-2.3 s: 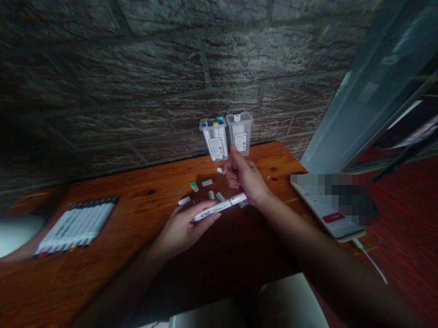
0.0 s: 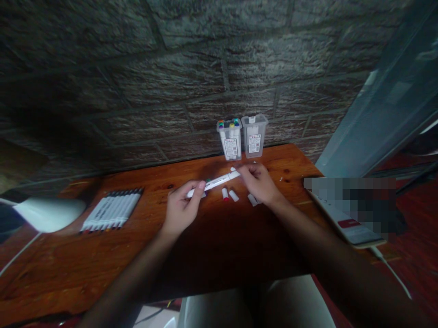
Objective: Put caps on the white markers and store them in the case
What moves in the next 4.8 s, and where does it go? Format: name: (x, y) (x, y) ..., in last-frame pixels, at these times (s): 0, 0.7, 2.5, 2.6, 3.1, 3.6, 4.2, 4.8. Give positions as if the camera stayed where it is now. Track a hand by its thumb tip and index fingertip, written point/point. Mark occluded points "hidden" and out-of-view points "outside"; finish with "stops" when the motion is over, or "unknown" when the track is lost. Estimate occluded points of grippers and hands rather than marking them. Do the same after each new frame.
white marker with pink-tipped cap: (214, 183) (246, 128) hidden hidden hidden hidden hidden hidden
white marker with gray end: (131, 209) (131, 209) hidden (172, 205) (197, 196) (199, 193) (208, 190) (227, 181)
left hand: (203, 187)/(206, 190) (188, 180)/(194, 173) (159, 193)/(158, 192) (171, 195)/(169, 191) (187, 182)/(185, 167) (189, 181)/(184, 170) (190, 178)/(190, 175) (208, 198)/(211, 193)
right hand: (234, 164)/(244, 182) (272, 128)/(267, 138) (248, 158)/(244, 168) (248, 159)/(244, 168) (215, 182)/(218, 195) (206, 200)/(213, 211) (209, 198)/(209, 204) (219, 194)/(212, 193)

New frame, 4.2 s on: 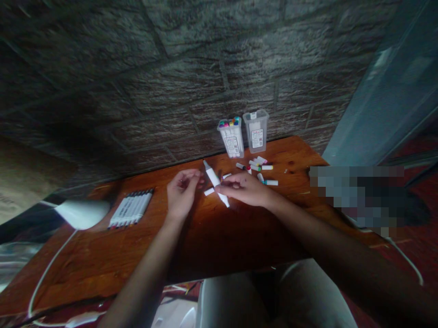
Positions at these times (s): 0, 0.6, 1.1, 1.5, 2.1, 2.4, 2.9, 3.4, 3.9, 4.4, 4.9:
white marker with gray end: (216, 184) (231, 174) (235, 174) (235, 174) (237, 172) (240, 170) (246, 163) (249, 160) stops
white cap with purple end: (209, 191) (209, 190) (210, 189) (210, 189) (210, 190) (211, 188) (212, 183) (213, 184) (214, 185) stops
left hand: (199, 174)/(198, 172) (217, 192)/(219, 187) (214, 191)/(215, 189) (215, 190)/(216, 190) (214, 191)/(214, 191) (216, 188)/(217, 188) (217, 188)/(218, 180) (218, 189)/(218, 182) (218, 190)/(219, 184) stops
right hand: (217, 190)/(218, 196) (226, 186)/(220, 186) (228, 173)/(229, 183) (229, 176)/(227, 183) (235, 167)/(231, 178) (239, 163)/(236, 175) (243, 157)/(238, 169) (246, 150)/(242, 164) stops

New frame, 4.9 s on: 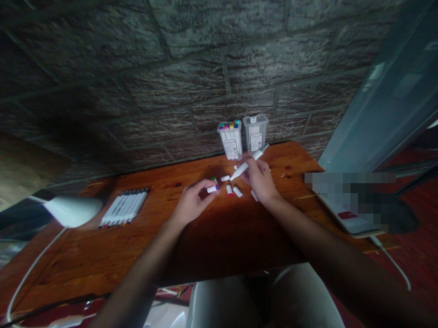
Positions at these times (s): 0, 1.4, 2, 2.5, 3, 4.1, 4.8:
white marker with gray end: (248, 163) (246, 164) (246, 164) (246, 165) (245, 165) (244, 165) (239, 168)
right hand: (244, 154)/(240, 169) (241, 157)/(235, 169) (240, 156)/(236, 170) (239, 157)/(236, 171) (240, 157)/(236, 171) (239, 158)/(236, 172) (232, 163)/(232, 178)

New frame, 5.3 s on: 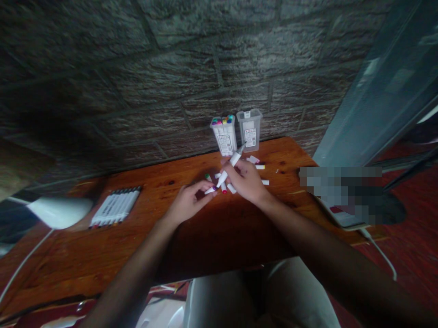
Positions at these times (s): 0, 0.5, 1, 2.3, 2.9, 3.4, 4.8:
white marker with gray end: (231, 166) (230, 166) (228, 169) (221, 175) stops
right hand: (223, 161)/(227, 178) (221, 162)/(226, 178) (218, 165)/(222, 180) (211, 178)/(220, 188) stops

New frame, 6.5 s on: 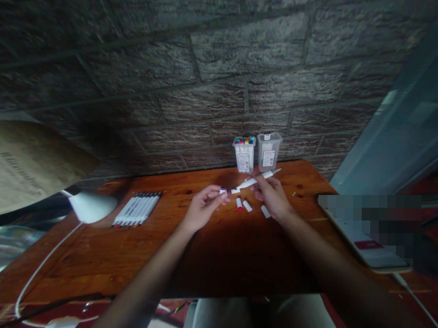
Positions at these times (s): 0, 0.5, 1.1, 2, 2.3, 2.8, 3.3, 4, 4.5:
white marker with gray end: (258, 179) (251, 183) (251, 183) (251, 183) (266, 172) (253, 182) (254, 180) (248, 191) (244, 194)
white cap with purple end: (223, 191) (213, 185) (223, 189) (231, 193) (217, 181) (226, 189) (225, 188) (238, 203) (240, 208)
left hand: (227, 196)/(226, 192) (212, 184)/(212, 181) (221, 192)/(221, 188) (229, 202)/(229, 193) (215, 187)/(216, 183) (223, 194)/(226, 189) (222, 192)/(224, 187) (238, 213)/(239, 208) (240, 216)/(241, 214)
right hand: (252, 173)/(247, 179) (245, 179)/(240, 181) (245, 179)/(239, 181) (242, 182)/(239, 192) (258, 168)/(254, 176) (245, 178)/(239, 182) (248, 176)/(244, 187) (239, 187)/(242, 199) (237, 196)/(244, 206)

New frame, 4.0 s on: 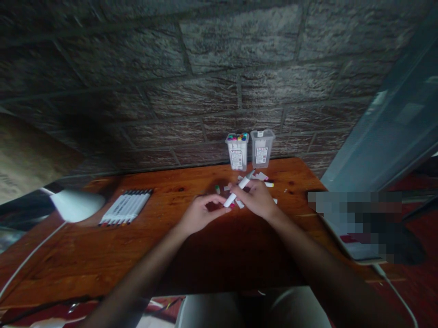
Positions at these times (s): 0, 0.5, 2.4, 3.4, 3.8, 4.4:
white marker with gray end: (240, 188) (236, 191) (238, 196) (233, 189) (229, 185) (205, 178)
white cap with purple end: (229, 200) (231, 205) hidden (226, 204) (219, 195) hidden
left hand: (230, 210)/(230, 205) (231, 213)/(233, 211) (221, 200)/(220, 205) (223, 200)/(226, 198) (224, 200)/(225, 198) (210, 191)/(209, 187)
right hand: (230, 185)/(233, 196) (229, 193)/(235, 203) (222, 191)/(231, 207) (224, 188)/(223, 184) (233, 178)/(233, 185) (245, 179)/(242, 180)

